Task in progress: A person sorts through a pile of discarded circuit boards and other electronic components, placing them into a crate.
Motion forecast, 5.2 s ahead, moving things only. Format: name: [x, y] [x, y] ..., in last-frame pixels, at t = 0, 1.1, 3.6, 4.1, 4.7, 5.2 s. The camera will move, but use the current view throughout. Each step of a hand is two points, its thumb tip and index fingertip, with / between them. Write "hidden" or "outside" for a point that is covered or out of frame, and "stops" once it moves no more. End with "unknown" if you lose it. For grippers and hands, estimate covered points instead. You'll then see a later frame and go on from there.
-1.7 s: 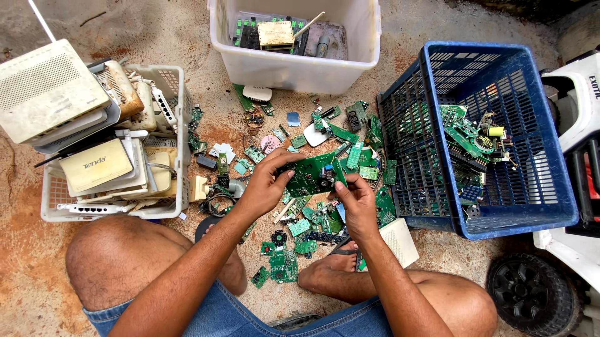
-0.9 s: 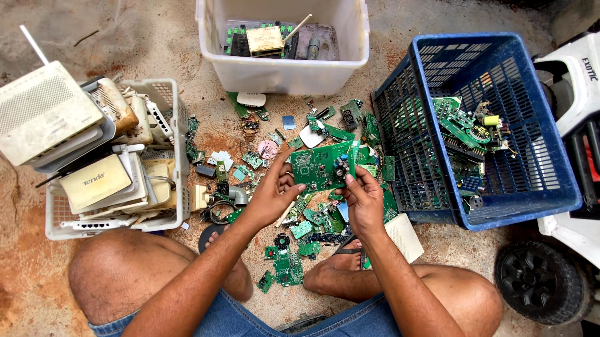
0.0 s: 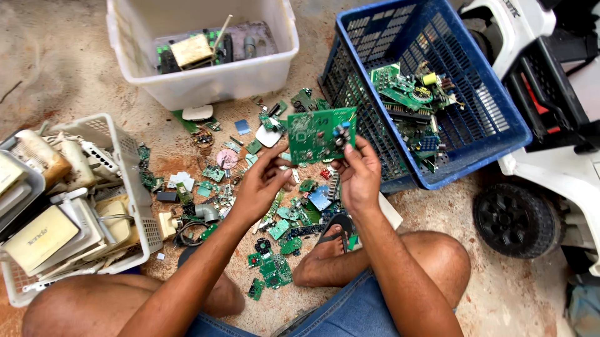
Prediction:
green circuit board with capacitors and blue component: [322, 136] [444, 117] [418, 81] stops
left hand: [287, 172]/[285, 146] [412, 124]/[420, 109] [263, 249]/[266, 242] [278, 236]/[284, 224] [276, 263]/[272, 247] [280, 268]/[280, 250]
right hand: [350, 146]/[350, 137] [468, 137]/[471, 132] [423, 97]/[442, 89] [350, 124]/[366, 112] [264, 179]/[275, 155] [283, 156]/[289, 138]

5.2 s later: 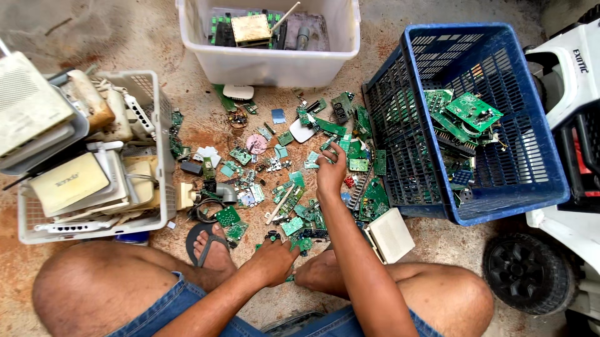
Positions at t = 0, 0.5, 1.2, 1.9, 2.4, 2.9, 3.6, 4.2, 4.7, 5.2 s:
square green circuit board with LCD screen: [363, 121] [363, 121] [363, 121] [354, 120] [341, 117] [319, 145] [296, 181] [293, 187] stops
left hand: [293, 269]/[296, 251] [302, 259]/[309, 236] [346, 127]/[344, 125] [357, 122]/[346, 119] [331, 122]/[325, 119] [301, 152]/[296, 142] [271, 177]/[268, 159] [272, 197]/[265, 162] stops
right hand: [321, 159]/[332, 143] [345, 142]/[351, 131] [363, 119]/[358, 116] [361, 133]/[354, 132] [351, 133]/[350, 124] [335, 156]/[345, 128] [315, 197]/[325, 169] [311, 206]/[329, 184] stops

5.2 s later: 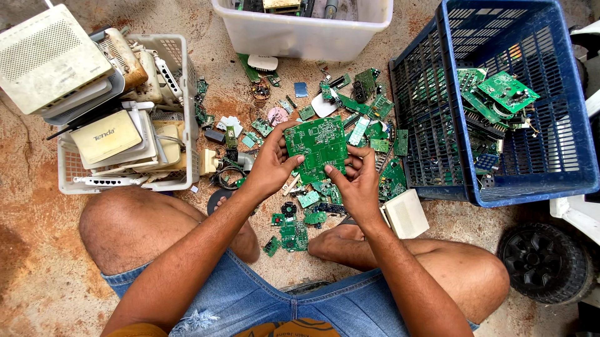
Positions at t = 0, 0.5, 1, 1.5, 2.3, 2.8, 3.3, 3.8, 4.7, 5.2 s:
square green circuit board with LCD screen: [317, 149] [317, 149] [317, 149] [316, 148] [325, 147] [328, 152] [331, 148] [337, 165] [326, 148] [331, 156]
left hand: [297, 158]/[294, 124] [298, 158]/[294, 123] [297, 158]/[294, 124] [300, 157]/[297, 122] [308, 156]/[312, 134] [307, 157]/[316, 138] [288, 133]/[303, 142] [315, 165]/[324, 150] [303, 151]/[294, 121] [311, 160]/[309, 148]
right hand: [332, 167]/[352, 150] [331, 168]/[351, 150] [341, 166]/[350, 150] [342, 163]/[349, 148] [353, 155]/[360, 135] [356, 152]/[354, 146] [366, 151]/[367, 147] [364, 148]/[362, 142] [349, 162]/[359, 127] [349, 160]/[358, 127]

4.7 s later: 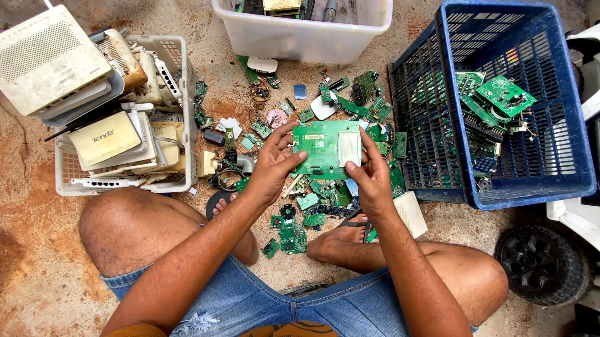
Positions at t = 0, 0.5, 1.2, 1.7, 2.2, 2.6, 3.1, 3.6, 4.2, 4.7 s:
square green circuit board with LCD screen: [327, 150] [331, 158] [347, 167] [350, 169] [347, 169] [345, 161] [342, 155] [332, 143] [331, 142] [322, 148]
left hand: [304, 153]/[295, 122] [311, 161]/[310, 150] [322, 179]/[324, 181] [332, 197]/[335, 189] [327, 195]/[330, 187] [325, 185]/[328, 179] [326, 180]/[329, 174] [320, 169]/[324, 165] [321, 168]/[323, 163] [300, 143]/[299, 139]
right hand: [349, 164]/[360, 130] [350, 161]/[359, 129] [355, 158]/[376, 125] [358, 154]/[383, 121] [351, 156]/[368, 131] [365, 154]/[375, 127] [353, 159]/[375, 123] [349, 160]/[356, 139] [346, 164]/[356, 138] [338, 169]/[347, 144]

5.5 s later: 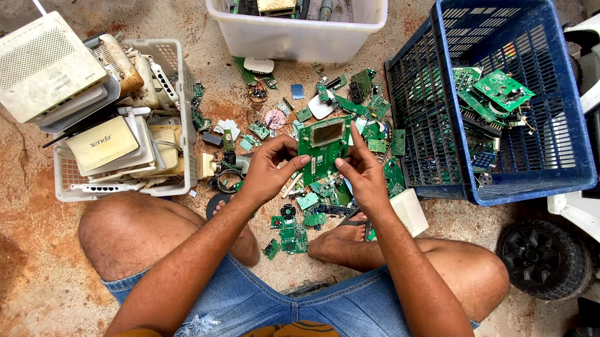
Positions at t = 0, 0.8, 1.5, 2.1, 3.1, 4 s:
square green circuit board with LCD screen: [324, 149] [310, 162] [323, 142] [326, 148] [383, 139] [530, 160]
left hand: [306, 157]/[300, 154] [302, 150]/[293, 156] [294, 152]/[293, 140] [314, 171]/[301, 132] [360, 161]/[360, 124] [500, 173]/[513, 139]
right hand: [341, 161]/[354, 127] [332, 173]/[324, 146] [360, 151]/[343, 161] [354, 150]/[346, 163] [407, 144]/[400, 159] [554, 168]/[544, 177]

